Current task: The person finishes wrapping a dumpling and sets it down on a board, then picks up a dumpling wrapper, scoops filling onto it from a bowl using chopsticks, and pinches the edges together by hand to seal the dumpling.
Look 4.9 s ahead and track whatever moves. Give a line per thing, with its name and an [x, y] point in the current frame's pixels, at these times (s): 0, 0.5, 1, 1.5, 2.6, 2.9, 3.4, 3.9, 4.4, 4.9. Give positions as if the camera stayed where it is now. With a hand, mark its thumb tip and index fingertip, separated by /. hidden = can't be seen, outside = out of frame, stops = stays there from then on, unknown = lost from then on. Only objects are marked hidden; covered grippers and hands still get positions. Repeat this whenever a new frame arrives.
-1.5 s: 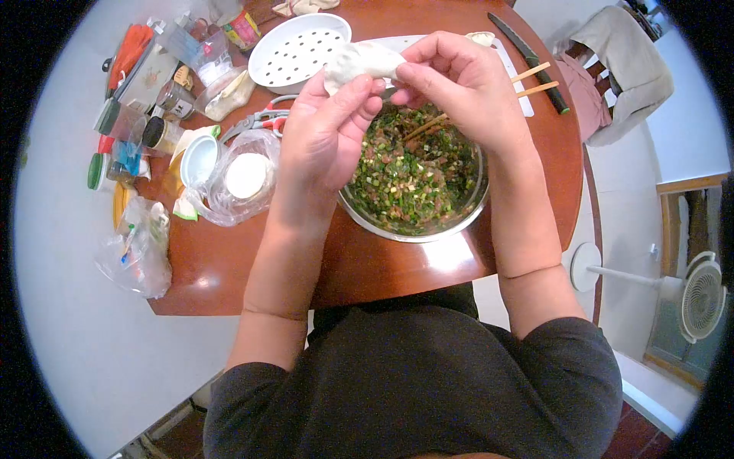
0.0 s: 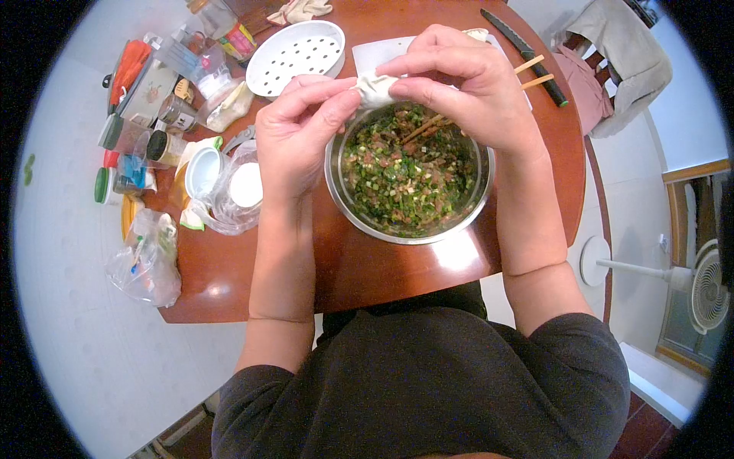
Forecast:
white pleated dumpling: [375, 88] [376, 96] [379, 101] [388, 111] [376, 106] [374, 95] [376, 106] [373, 98] [364, 94] [363, 98]
left hand: [351, 100]/[352, 84] [352, 99]/[357, 83] [375, 114]/[371, 89] [377, 122]/[376, 103] [376, 115]/[362, 76] [365, 105]/[356, 74] [370, 109]/[364, 95] [377, 106]/[358, 65] [382, 109]/[371, 68] [345, 87]/[346, 73]
right hand: [400, 89]/[390, 73] [405, 87]/[399, 78] [404, 98]/[404, 94] [400, 111]/[391, 96] [402, 100]/[404, 96] [400, 93]/[403, 87] [393, 103]/[392, 91] [398, 86]/[401, 82] [391, 88]/[374, 71] [383, 97]/[384, 85]

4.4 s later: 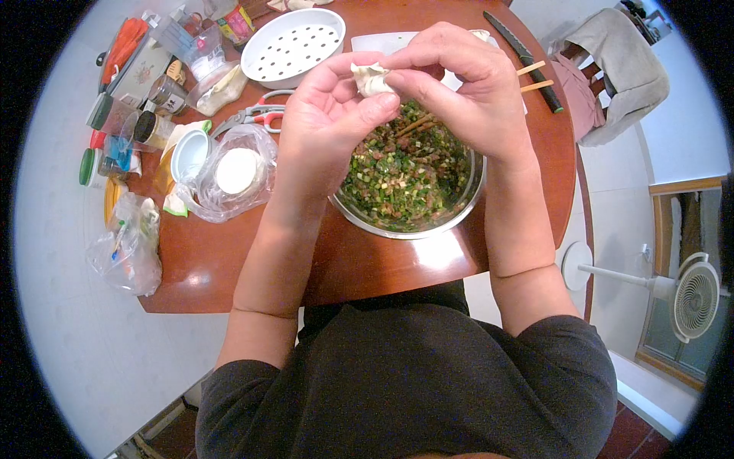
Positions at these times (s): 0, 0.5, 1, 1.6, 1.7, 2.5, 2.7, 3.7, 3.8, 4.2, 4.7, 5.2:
white pleated dumpling: [370, 80] [369, 85] [381, 91] [377, 71] [376, 71] [374, 68] [356, 62] [372, 86] [370, 86] [380, 83] [375, 66] [387, 95]
left hand: [388, 97]/[379, 56] [351, 71]/[352, 58] [372, 88]/[373, 72] [384, 91]/[363, 51] [376, 89]/[358, 50] [362, 76]/[369, 50] [347, 71]/[342, 44] [373, 87]/[373, 55] [376, 89]/[367, 52] [389, 98]/[368, 47] [356, 67]/[378, 52] [358, 74]/[404, 79]
right hand: [400, 77]/[385, 58] [390, 85]/[393, 73] [392, 88]/[378, 61] [401, 61]/[403, 54] [399, 65]/[399, 52] [417, 43]/[407, 34] [398, 74]/[400, 60] [394, 82]/[389, 65] [395, 82]/[388, 69] [402, 68]/[407, 66] [425, 53]/[411, 32] [423, 71]/[403, 58]

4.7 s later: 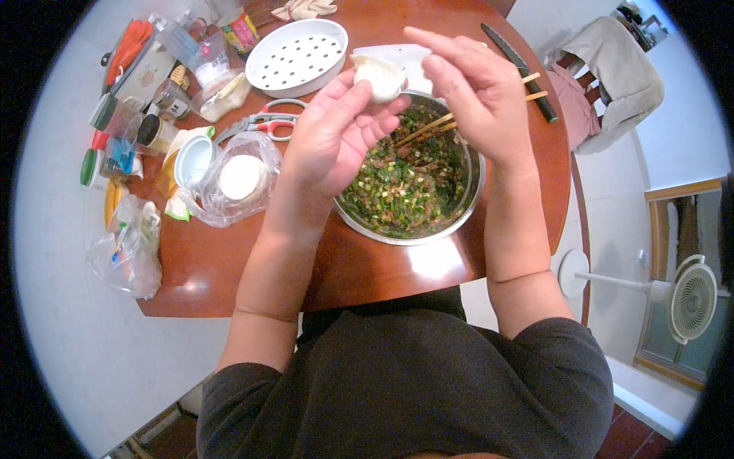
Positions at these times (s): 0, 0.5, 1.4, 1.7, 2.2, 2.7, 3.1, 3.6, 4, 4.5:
white pleated dumpling: [378, 78] [391, 106] [392, 108] [391, 105] [386, 90] [394, 107] [390, 95] stops
left hand: [362, 79]/[382, 65] [363, 86]/[405, 91] [384, 99]/[393, 90] [389, 106]/[377, 84] [395, 108]/[383, 75] [405, 119]/[397, 85] [396, 108]/[386, 79] [388, 100]/[385, 77] [383, 100]/[385, 80] [389, 107]/[375, 74]
right hand: [426, 68]/[414, 47] [424, 84]/[405, 72] [408, 98]/[403, 90] [409, 98]/[404, 89] [405, 77]/[402, 69] [398, 90]/[391, 84] [416, 84]/[403, 81] [425, 62]/[406, 59] [409, 76]/[400, 77] [404, 111]/[387, 69]

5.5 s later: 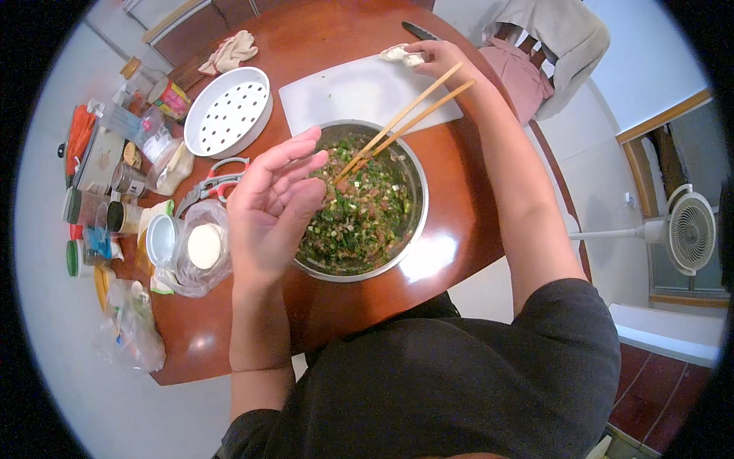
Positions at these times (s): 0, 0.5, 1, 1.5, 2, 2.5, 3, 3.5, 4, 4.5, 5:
pair of wooden chopsticks: [407, 118] [407, 118] [407, 118] [407, 118] [379, 159] [415, 161] [416, 160] [429, 159] [409, 158] [395, 153] [377, 166]
round white dumpling wrapper: [205, 246] [205, 246] [205, 246] [205, 246] [205, 246] [205, 246] [208, 247] [163, 248] [262, 191] [253, 199] [312, 217]
left hand: [316, 184]/[304, 139] [305, 175]/[296, 135] [305, 174]/[297, 135] [278, 176]/[269, 135] [199, 242]/[194, 231] [212, 257]/[200, 242] [203, 254]/[198, 247] [149, 261]/[152, 244] [223, 197]/[254, 168] [252, 219]/[246, 179] [305, 236]/[314, 188]
right hand: [414, 69]/[407, 52] [405, 71]/[399, 54] [411, 73]/[406, 56] [441, 124]/[424, 90] [397, 101]/[379, 109] [435, 103]/[421, 102] [414, 118]/[400, 116] [415, 113]/[398, 126] [408, 109]/[391, 126] [431, 97]/[406, 111] [443, 99]/[414, 113]

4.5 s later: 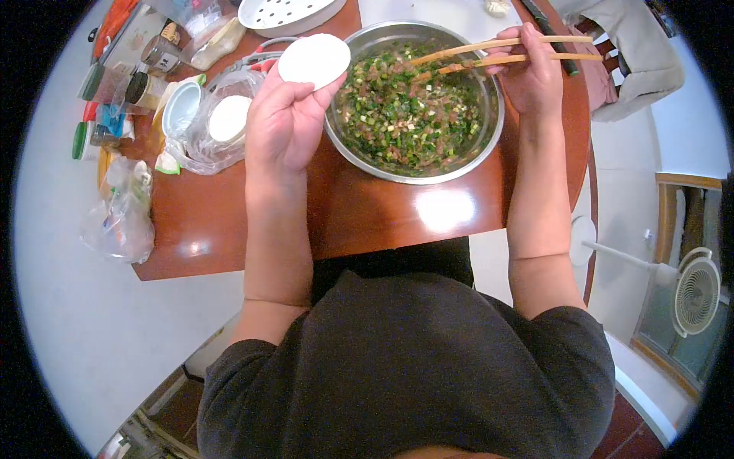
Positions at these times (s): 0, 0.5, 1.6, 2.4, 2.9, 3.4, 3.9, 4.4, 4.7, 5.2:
pair of wooden chopsticks: [502, 52] [489, 53] [511, 50] [513, 52] [519, 44] [513, 50] [522, 45] [510, 44] [499, 39] [486, 49]
round white dumpling wrapper: [314, 61] [386, 88] [354, 73] [349, 73] [353, 73] [350, 72] [347, 72] [346, 72] [367, 79] [371, 80]
left hand: [306, 81]/[310, 41] [373, 105]/[395, 62] [318, 68]/[353, 52] [306, 69]/[346, 50] [313, 65]/[352, 49] unknown
right hand: [533, 30]/[504, 33] [549, 34]/[518, 33] [574, 38]/[541, 33] [555, 31]/[526, 36] [572, 39]/[541, 35] [521, 29]/[496, 42] [555, 31]/[525, 34] [548, 31]/[516, 33] [565, 36]/[532, 30] [552, 36]/[519, 34]

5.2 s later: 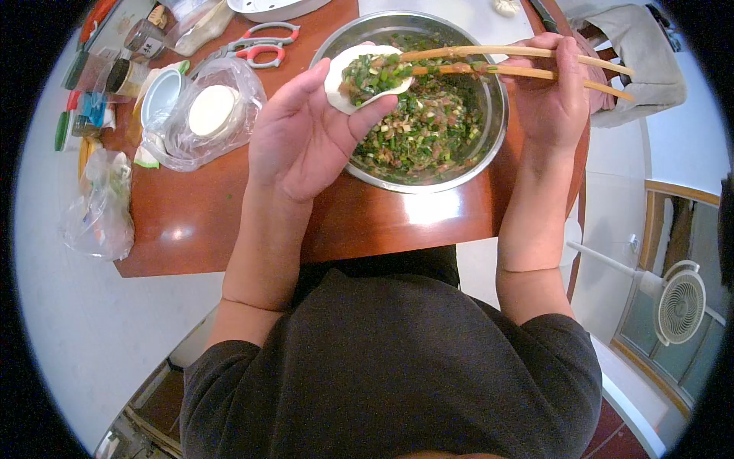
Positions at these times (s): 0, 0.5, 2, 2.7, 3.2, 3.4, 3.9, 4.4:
pair of wooden chopsticks: [513, 61] [508, 57] [517, 50] [466, 53] stops
round white dumpling wrapper: [368, 78] [365, 76] [361, 75] [356, 69] outside outside [388, 2] outside
left hand: [316, 62]/[366, 44] [317, 61]/[362, 43] [312, 59]/[360, 42] [314, 62]/[348, 36] outside outside outside [400, 11]/outside
right hand: [573, 48]/[537, 41] [582, 52]/[545, 40] [592, 53]/[560, 39] [591, 59]/[585, 56] [456, 10]/outside [447, 11]/outside [443, 12]/outside [466, 6]/outside

